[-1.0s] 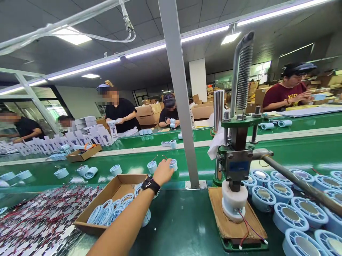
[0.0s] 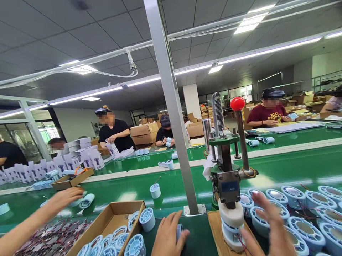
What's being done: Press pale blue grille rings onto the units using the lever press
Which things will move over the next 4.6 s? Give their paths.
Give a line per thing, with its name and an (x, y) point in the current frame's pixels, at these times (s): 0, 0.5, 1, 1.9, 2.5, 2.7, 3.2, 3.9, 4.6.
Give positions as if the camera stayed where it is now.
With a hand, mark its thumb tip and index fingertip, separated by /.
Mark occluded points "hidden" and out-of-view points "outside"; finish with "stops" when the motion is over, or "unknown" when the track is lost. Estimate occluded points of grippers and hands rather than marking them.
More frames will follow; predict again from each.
pale blue round unit: (234, 235) (237, 234) (199, 235) (201, 218) stops
pale blue round unit: (178, 232) (179, 249) (180, 246) (180, 246) (180, 246) (180, 246) (180, 246) outside outside
pale blue round unit: (155, 191) (155, 191) (155, 191) (166, 226) (164, 223) (164, 222) (164, 217) stops
pale blue grille ring: hidden hidden hidden hidden hidden hidden hidden (126, 226) outside
left hand: (185, 231)/(182, 212) outside/(178, 230) (131, 173)/(127, 166) (155, 232)/(174, 210) (155, 226)/(173, 196) (155, 223)/(174, 196) (147, 222)/(169, 198) (128, 221)/(126, 223) outside

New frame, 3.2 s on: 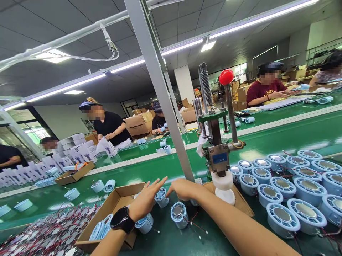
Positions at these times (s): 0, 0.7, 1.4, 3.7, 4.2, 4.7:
pale blue round unit: (179, 214) (185, 230) (207, 235) (227, 196) stops
pale blue round unit: (162, 198) (162, 198) (162, 198) (162, 198) (158, 196) (157, 213)
pale blue grille ring: hidden (129, 208) (182, 247) (226, 191) stops
left hand: (148, 202)/(166, 179) (130, 203)/(128, 206) (184, 249)/(179, 225) (164, 167)/(167, 166) (170, 199)/(171, 196) (197, 201)/(197, 181)
right hand: (172, 200)/(170, 196) (184, 252)/(178, 226) (215, 254)/(199, 225) unknown

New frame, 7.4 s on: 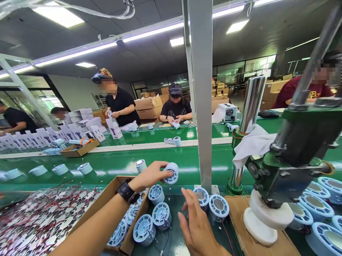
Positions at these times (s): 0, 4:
pale blue round unit: (171, 173) outside
left hand: (174, 174)/(175, 174) (96, 229)/(98, 217)
right hand: (184, 215)/(182, 191) outside

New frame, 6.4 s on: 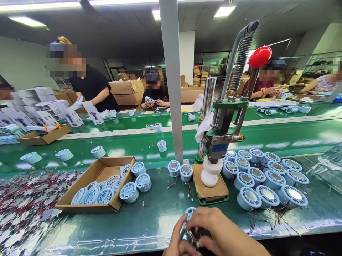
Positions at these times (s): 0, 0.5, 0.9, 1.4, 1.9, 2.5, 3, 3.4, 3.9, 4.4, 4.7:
pale blue round unit: (191, 219) (189, 222) (189, 221) (189, 221) (189, 221) (189, 222) (189, 226) (190, 220) (190, 220) (191, 218) (189, 223)
pale blue grille ring: (192, 232) (190, 220) (189, 218) (190, 219) (190, 219) (190, 219) (190, 224) (191, 218) (191, 218) (192, 215) (190, 220)
right hand: (205, 246)/(185, 237) (198, 224)/(192, 225) (196, 222)/(189, 221) (194, 221)/(188, 216) (195, 222)/(186, 214) (194, 222)/(187, 214) (200, 223)/(188, 220) (193, 223)/(190, 216) (194, 221)/(187, 213) (187, 175)/(192, 191) (187, 189)/(193, 210)

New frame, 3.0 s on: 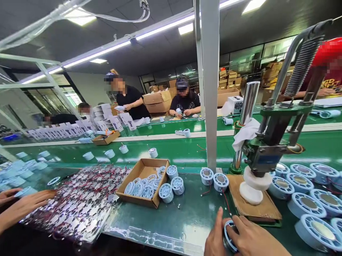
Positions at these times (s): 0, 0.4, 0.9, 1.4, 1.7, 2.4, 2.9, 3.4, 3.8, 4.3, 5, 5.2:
pale blue round unit: (230, 236) (230, 230) (230, 229) (231, 228) (229, 232) (233, 231) (234, 231) (235, 232) (231, 230) stops
pale blue grille ring: (231, 234) (231, 228) (231, 227) (232, 225) (230, 230) (236, 228) (236, 229) (237, 230) (233, 228) stops
left hand: (236, 241)/(221, 208) (235, 246)/(220, 204) (234, 243)/(218, 203) (231, 241)/(208, 197) (231, 234)/(210, 198) (236, 244)/(211, 202) unknown
right hand: (243, 236)/(228, 229) (234, 234)/(230, 225) (236, 232)/(226, 220) (230, 180)/(235, 198) (233, 194)/(239, 218) (245, 224)/(234, 216) unknown

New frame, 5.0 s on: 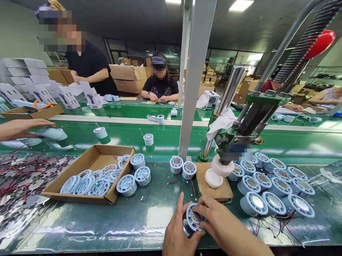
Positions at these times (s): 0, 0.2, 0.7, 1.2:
right hand: (204, 223)/(191, 216) (206, 224)/(190, 214) (206, 224)/(196, 221) (203, 221)/(195, 218)

